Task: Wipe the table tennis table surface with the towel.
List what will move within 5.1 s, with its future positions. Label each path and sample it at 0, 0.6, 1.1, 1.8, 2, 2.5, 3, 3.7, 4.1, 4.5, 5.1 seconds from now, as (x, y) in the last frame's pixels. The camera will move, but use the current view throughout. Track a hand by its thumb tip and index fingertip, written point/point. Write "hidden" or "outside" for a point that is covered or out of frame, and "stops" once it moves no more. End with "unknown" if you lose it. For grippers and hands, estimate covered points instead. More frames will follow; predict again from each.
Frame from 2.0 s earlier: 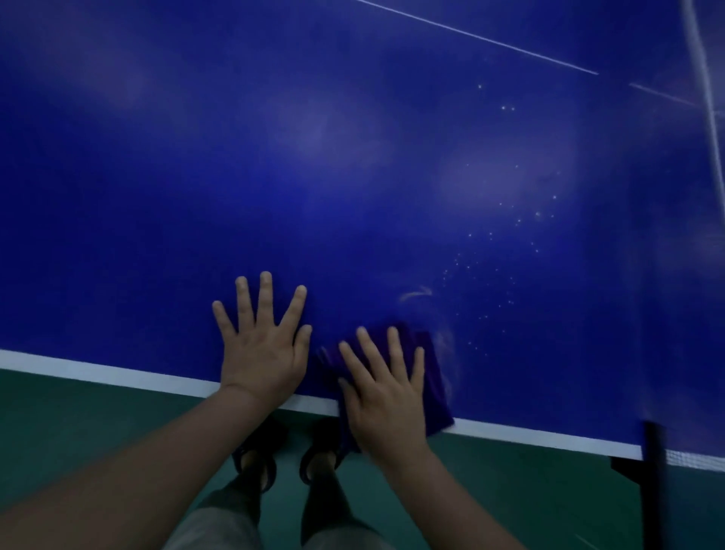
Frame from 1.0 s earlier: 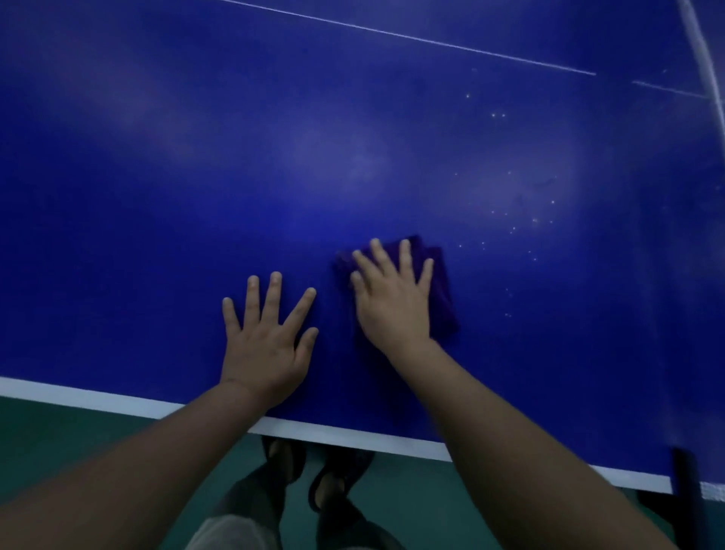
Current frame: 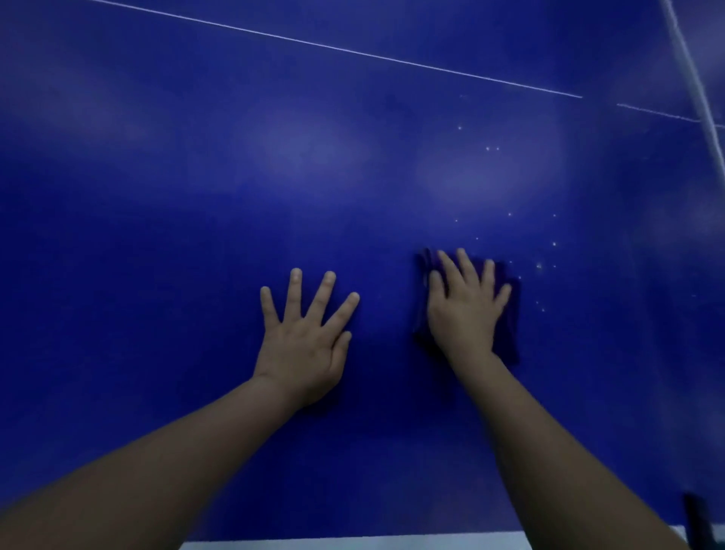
folded purple towel: (468, 307) (465, 238) (486, 255) (466, 175) (493, 212) (481, 176) (444, 124) (479, 162) (399, 102) (497, 144) (540, 128)
left hand: (347, 332)/(350, 289) (351, 285)/(350, 248) (334, 271)/(323, 238) (383, 200)/(375, 171) (389, 190)/(380, 163) (394, 173)/(386, 146) (398, 177)/(387, 151) (398, 178)/(386, 154) (398, 174)/(388, 152) (396, 181)/(389, 170) (439, 174)/(421, 154)
right hand: (433, 276)/(439, 252) (429, 215)/(432, 195) (450, 232)/(453, 210) (433, 158)/(429, 148) (463, 198)/(454, 194) (447, 167)/(442, 157) (412, 110)/(407, 101) (442, 158)/(434, 147) (364, 84)/(360, 72) (466, 119)/(467, 106) (515, 101)/(515, 92)

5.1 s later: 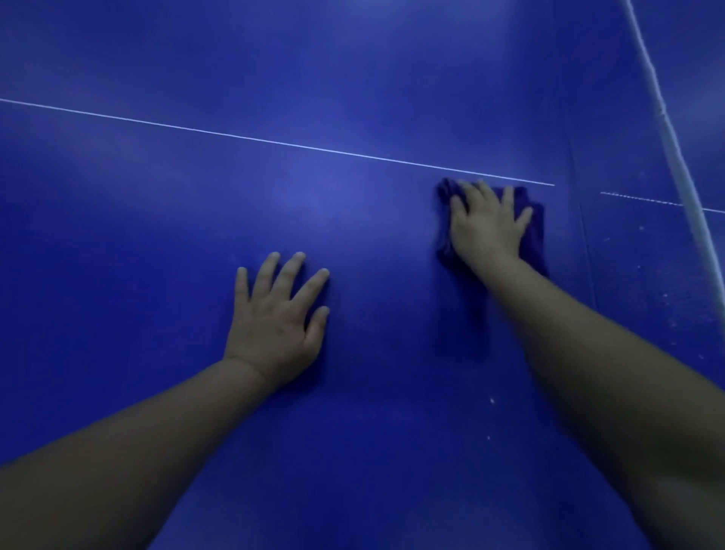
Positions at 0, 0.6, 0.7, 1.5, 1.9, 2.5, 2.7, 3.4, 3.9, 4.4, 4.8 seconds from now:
folded purple towel: (492, 228) (469, 214) (453, 260) (503, 335) (479, 452) (454, 510) (421, 406) outside outside outside outside
left hand: (325, 308)/(320, 270) (381, 300)/(371, 264) (381, 300)/(370, 265) (336, 414)/(331, 364) (327, 415)/(319, 368) (264, 526)/(263, 463) outside/(255, 471) outside outside outside outside
right hand: (456, 197)/(461, 183) (424, 195)/(424, 174) (409, 251)/(402, 228) (452, 312)/(449, 281) (425, 474)/(406, 426) (396, 514)/(384, 461) (364, 383)/(368, 341) outside outside outside outside

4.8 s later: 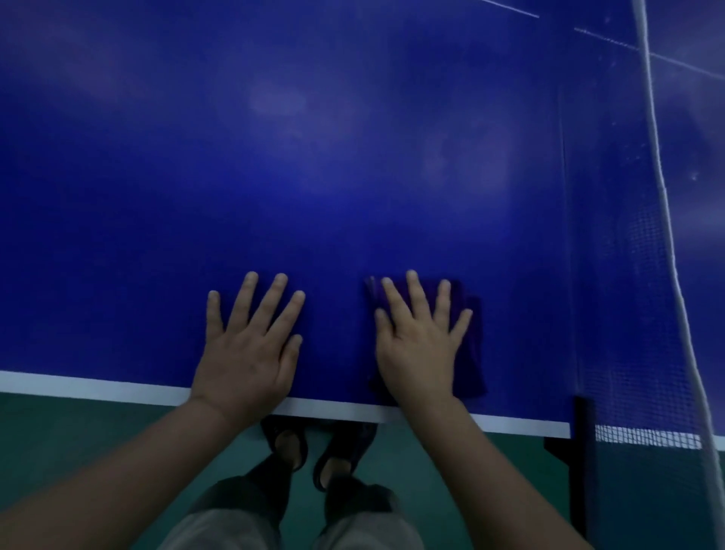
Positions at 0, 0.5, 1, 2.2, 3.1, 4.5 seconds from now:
folded purple towel: (427, 339) (461, 322) (500, 332) (477, 241) (501, 126) (530, 56)
left hand: (297, 338)/(293, 294) (338, 314)/(338, 277) (355, 296)/(354, 259) (402, 237)/(394, 208) (413, 183)/(410, 162) (433, 104)/(430, 82)
right hand: (379, 313)/(386, 279) (419, 293)/(425, 261) (461, 303)/(469, 273) (435, 233)/(433, 205) (468, 103)/(474, 83) (502, 35)/(504, 23)

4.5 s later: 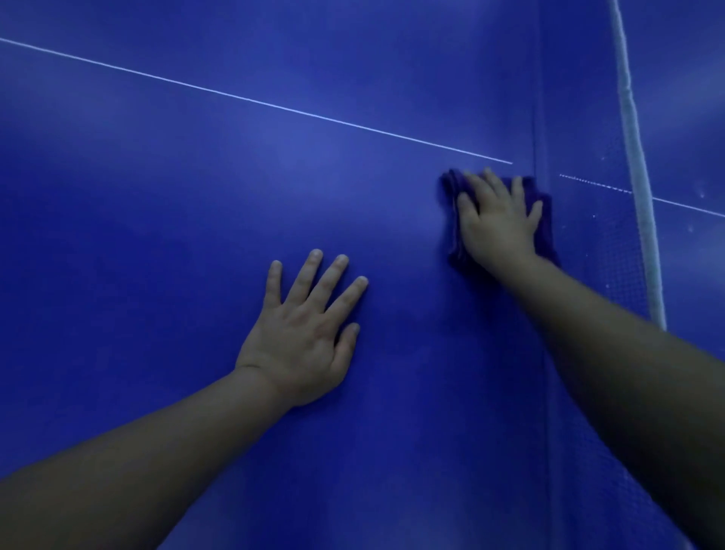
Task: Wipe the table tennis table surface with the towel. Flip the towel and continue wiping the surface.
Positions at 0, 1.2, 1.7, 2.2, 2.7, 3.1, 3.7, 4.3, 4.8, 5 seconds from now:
folded purple towel: (500, 222) (422, 379) outside outside outside hidden hidden hidden outside outside
left hand: (354, 324)/(356, 279) (333, 388)/(332, 348) outside/(238, 540) outside outside unknown
right hand: (462, 197)/(467, 174) (358, 377)/(354, 331) outside outside outside unknown

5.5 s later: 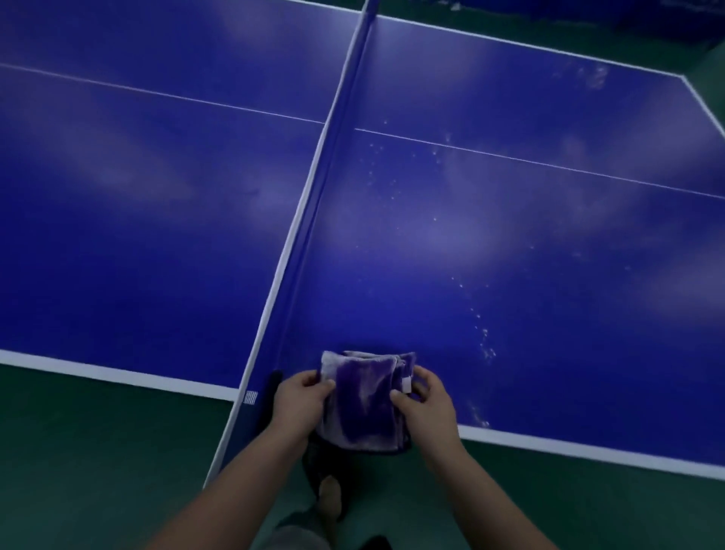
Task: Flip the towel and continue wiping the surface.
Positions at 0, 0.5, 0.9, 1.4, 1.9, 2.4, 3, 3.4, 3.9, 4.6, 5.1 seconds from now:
folded purple towel: (366, 400) (335, 351) (311, 332) (320, 352) (326, 361) (326, 363) (335, 368) (339, 376) (359, 363) (366, 274) (381, 254)
left hand: (331, 383)/(336, 377) (286, 337)/(280, 319) (281, 385)/(267, 348) (294, 339)/(292, 305) (288, 325)/(288, 307) (287, 319)/(279, 304) (280, 318)/(279, 306) (287, 321)/(284, 309) (305, 288)/(309, 265) (307, 270)/(302, 251) (322, 265)/(309, 247)
right hand: (394, 389)/(406, 365) (344, 342)/(355, 315) (278, 332)/(288, 306) (273, 378)/(282, 323) (286, 363)/(298, 335) (287, 365)/(298, 335) (299, 378)/(298, 350) (306, 380)/(309, 354) (327, 363)/(328, 339) (335, 260)/(345, 244) (353, 239)/(361, 224)

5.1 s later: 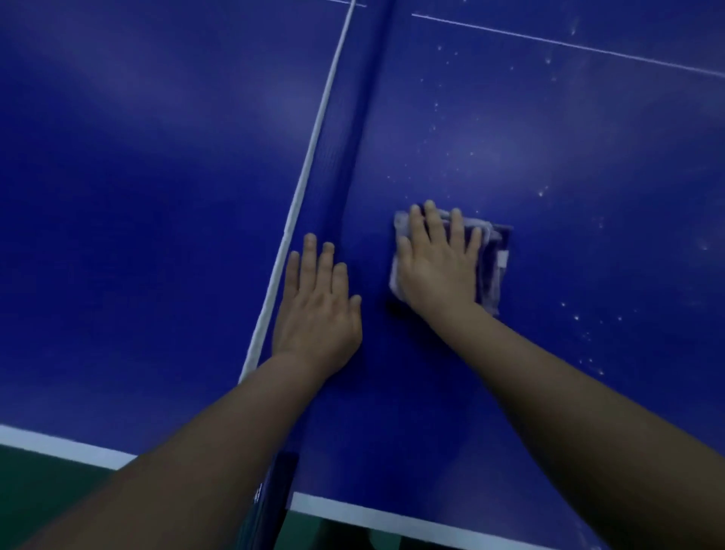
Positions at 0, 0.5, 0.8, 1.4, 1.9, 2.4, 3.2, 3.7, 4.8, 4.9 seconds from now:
folded purple towel: (450, 263) (447, 233) (441, 265) (480, 216) (504, 197) (473, 150) (499, 100) (515, 101) (477, 102) (501, 106)
left hand: (355, 291)/(335, 253) (358, 305)/(326, 267) (349, 291)/(326, 259) (381, 238)/(358, 200) (386, 189)/(368, 157) (396, 159)/(377, 128) (407, 157)/(382, 125) (406, 155)/(382, 125) (413, 149)/(382, 129) (412, 150)/(381, 129)
right hand: (405, 238)/(418, 206) (401, 214)/(406, 185) (396, 267)/(391, 236) (432, 220)/(429, 192) (461, 198)/(458, 174) (438, 147)/(428, 130) (464, 77)/(455, 66) (479, 76)/(487, 62) (436, 102)/(426, 96) (458, 101)/(447, 97)

